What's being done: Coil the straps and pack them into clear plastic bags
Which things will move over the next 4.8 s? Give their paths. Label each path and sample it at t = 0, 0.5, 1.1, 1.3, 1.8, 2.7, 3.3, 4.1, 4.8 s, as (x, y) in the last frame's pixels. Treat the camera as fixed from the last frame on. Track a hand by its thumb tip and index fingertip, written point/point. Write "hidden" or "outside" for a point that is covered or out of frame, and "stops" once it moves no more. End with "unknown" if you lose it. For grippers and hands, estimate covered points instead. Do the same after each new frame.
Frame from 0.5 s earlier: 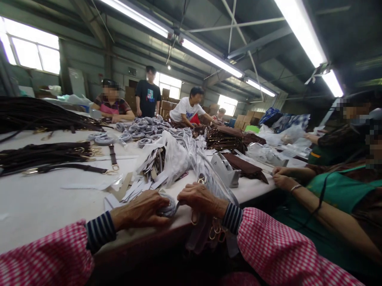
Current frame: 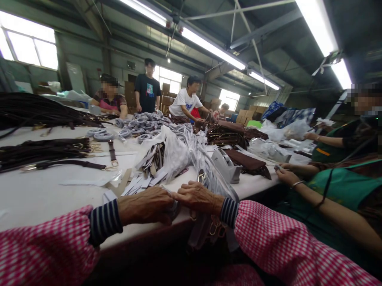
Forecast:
brown strap in a clear plastic sleeve: (173, 206) (167, 204) (168, 193) (169, 193) (167, 193) (208, 217) outside (377, 281) (287, 248)
right hand: (179, 203)/(172, 198) (178, 201)/(170, 193) (170, 206)/(165, 196) (177, 191)/(173, 180) (181, 208)/(179, 203) outside outside outside (328, 267)/(335, 281)

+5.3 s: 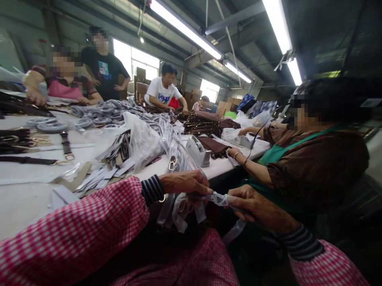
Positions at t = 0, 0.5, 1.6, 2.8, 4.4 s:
brown strap in a clear plastic sleeve: (217, 199) (220, 185) (219, 194) (214, 193) (199, 183)
left hand: (221, 193)/(206, 205) (216, 184)/(208, 200) (229, 191)/(211, 194) (220, 185)/(204, 196) (200, 170)/(198, 167)
right hand: (226, 198)/(228, 210) (231, 182)/(236, 194) (242, 219)/(235, 219) (225, 209)/(218, 205) unknown

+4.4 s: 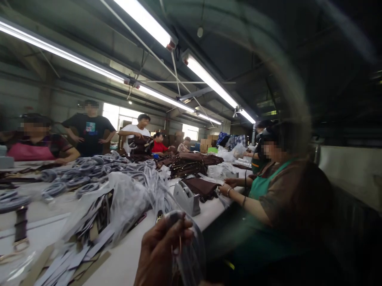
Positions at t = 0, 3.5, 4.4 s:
brown strap in a clear plastic sleeve: (187, 242) (194, 243) (195, 254)
left hand: (186, 227)/(185, 221) (191, 212)/(199, 236) (192, 262)/(195, 254)

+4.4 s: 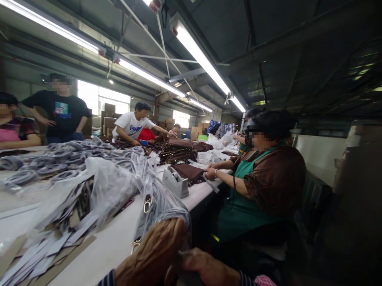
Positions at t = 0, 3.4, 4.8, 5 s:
brown strap in a clear plastic sleeve: (180, 230) (113, 239) (118, 231) (112, 231)
left hand: (177, 238)/(181, 231) (102, 254)/(118, 248) (100, 250)/(111, 236) (114, 228)/(116, 227)
right hand: (178, 258)/outside (131, 247)/(121, 242) (119, 240)/(125, 233) (122, 243)/(124, 233)

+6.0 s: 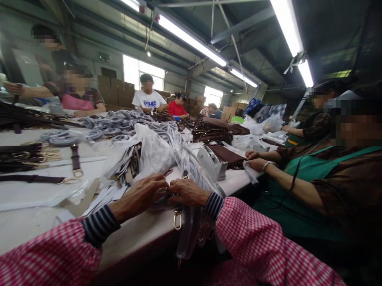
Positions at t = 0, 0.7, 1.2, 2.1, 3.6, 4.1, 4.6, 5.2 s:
brown strap in a clear plastic sleeve: (164, 196) (161, 194) (158, 189) hidden (152, 170) (156, 180) (163, 198) (165, 199)
small paper wrapping strip: hidden hidden hidden (122, 202) (168, 163) (164, 189) (167, 204) hidden
left hand: (165, 193)/(167, 196) (158, 203)/(156, 204) (159, 195)/(153, 200) unknown
right hand: (166, 205)/(165, 198) (170, 204)/(164, 197) (189, 181)/(185, 173) (133, 210)/(132, 209) (169, 174)/(162, 176) (176, 192)/(167, 194) (173, 209)/(168, 214) (164, 206)/(164, 198)

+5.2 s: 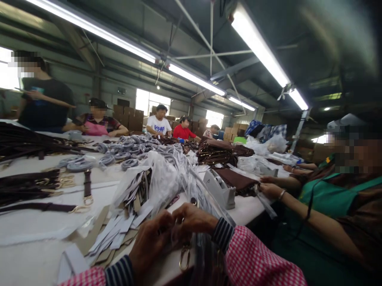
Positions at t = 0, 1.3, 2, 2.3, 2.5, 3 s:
brown strap in a clear plastic sleeve: (173, 230) (171, 230) (169, 227) (168, 215) (167, 210) (165, 215)
small paper wrapping strip: hidden hidden (170, 223) (172, 221) (164, 215) (163, 218)
left hand: (176, 227)/(171, 231) (175, 239)/(182, 225) (175, 231)/(178, 229) (171, 220)/(170, 225) (162, 218)/(165, 223) (164, 215)/(165, 220)
right hand: (173, 238)/(172, 228) (175, 230)/(174, 232) (175, 228)/(173, 227) (172, 227)/(169, 221) (169, 219)/(165, 214) (169, 223)/(167, 214)

